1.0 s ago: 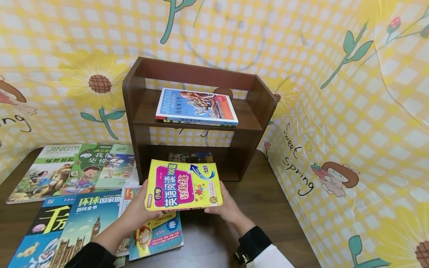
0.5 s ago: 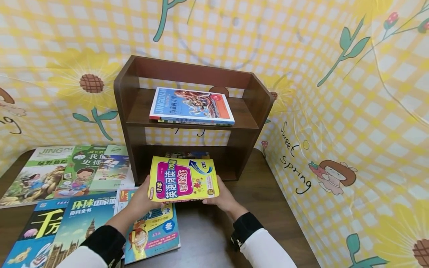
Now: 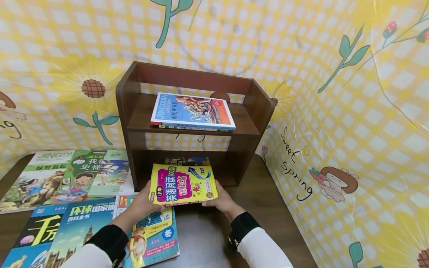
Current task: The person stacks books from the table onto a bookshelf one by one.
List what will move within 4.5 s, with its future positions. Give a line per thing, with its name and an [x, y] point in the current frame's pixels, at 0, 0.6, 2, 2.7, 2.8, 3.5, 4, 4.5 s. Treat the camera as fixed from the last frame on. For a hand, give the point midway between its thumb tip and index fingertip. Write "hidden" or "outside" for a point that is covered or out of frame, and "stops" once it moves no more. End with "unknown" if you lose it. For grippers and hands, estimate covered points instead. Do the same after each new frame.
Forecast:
yellow book with magenta title panel: [183, 184] [185, 182] [185, 174] [185, 170] [185, 170] stops
left hand: [157, 192] [159, 191] [159, 185] [159, 181] [159, 181] stops
right hand: [198, 189] [198, 187] [198, 182] [198, 179] stops

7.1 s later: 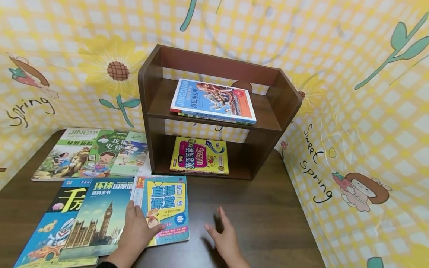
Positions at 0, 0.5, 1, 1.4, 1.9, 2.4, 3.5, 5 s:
light blue book with yellow title panel: [165, 210] [167, 209] [171, 209] [170, 208] [171, 208] [175, 209] [190, 207] [199, 223]
left hand: [145, 214] [147, 214] [150, 216] [149, 216] [148, 212] [156, 210] [172, 210] [167, 211]
right hand: [206, 215] [211, 218] [215, 221] [217, 221] [218, 221] [214, 218] [203, 211] [211, 210]

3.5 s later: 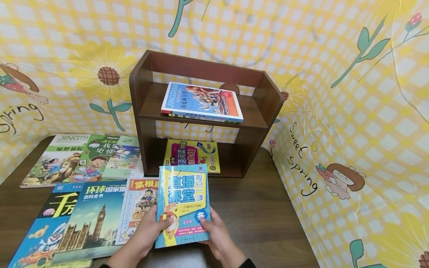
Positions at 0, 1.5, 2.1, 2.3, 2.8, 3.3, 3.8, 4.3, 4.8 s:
light blue book with yellow title panel: [183, 206] [192, 221] [188, 209] [184, 203] [185, 190] [187, 183] [192, 170] [200, 143] [201, 126]
left hand: [166, 209] [160, 209] [153, 205] [151, 201] [152, 195] [153, 189] [154, 176] [161, 150] [165, 132]
right hand: [196, 208] [204, 207] [216, 194] [217, 196] [212, 197] [213, 193] [219, 182] [228, 158] [226, 140]

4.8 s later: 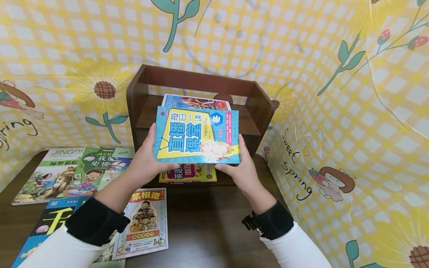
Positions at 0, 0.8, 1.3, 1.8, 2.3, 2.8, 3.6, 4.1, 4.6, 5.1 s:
light blue book with yellow title panel: [197, 135] [197, 127] [197, 122] [197, 116] [197, 114] [197, 111] [198, 107] stops
left hand: [162, 141] [163, 132] [166, 128] [165, 121] [165, 117] [166, 114] [170, 115] [170, 115] [169, 114] [160, 124]
right hand: [221, 147] [215, 137] [216, 133] [216, 129] [216, 124] [217, 121] [218, 118] [218, 117] [218, 118] [224, 126]

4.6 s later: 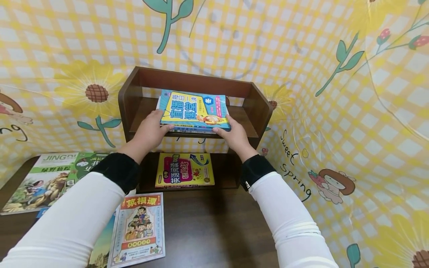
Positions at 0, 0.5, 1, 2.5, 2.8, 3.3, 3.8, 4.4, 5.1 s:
white cartoon book with red title banner: [139, 227] [139, 227] [139, 227] [141, 227] [142, 227] [150, 225] [164, 219] [170, 218] [184, 244]
left hand: [163, 117] [154, 128] [124, 183] [117, 234] [120, 232] [130, 223] [143, 218] [148, 219] [148, 216]
right hand: [214, 121] [221, 128] [220, 171] [186, 229] [184, 227] [179, 227] [176, 225] [182, 221] [200, 230]

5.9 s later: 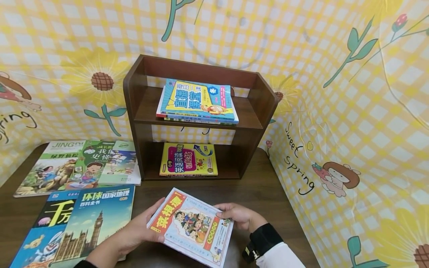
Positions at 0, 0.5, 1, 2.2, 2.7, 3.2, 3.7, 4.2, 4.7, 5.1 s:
white cartoon book with red title banner: [191, 227] [192, 223] [184, 202] [176, 190] [181, 185] [183, 178] [185, 178] [187, 177] [188, 175] [189, 172]
left hand: [160, 212] [159, 213] [150, 201] [145, 193] [150, 189] [155, 183] [159, 181] [163, 179] stops
right hand: [205, 212] [208, 204] [210, 188] [197, 197] [202, 192] [201, 184] [199, 183] [199, 182] [201, 180] [205, 176]

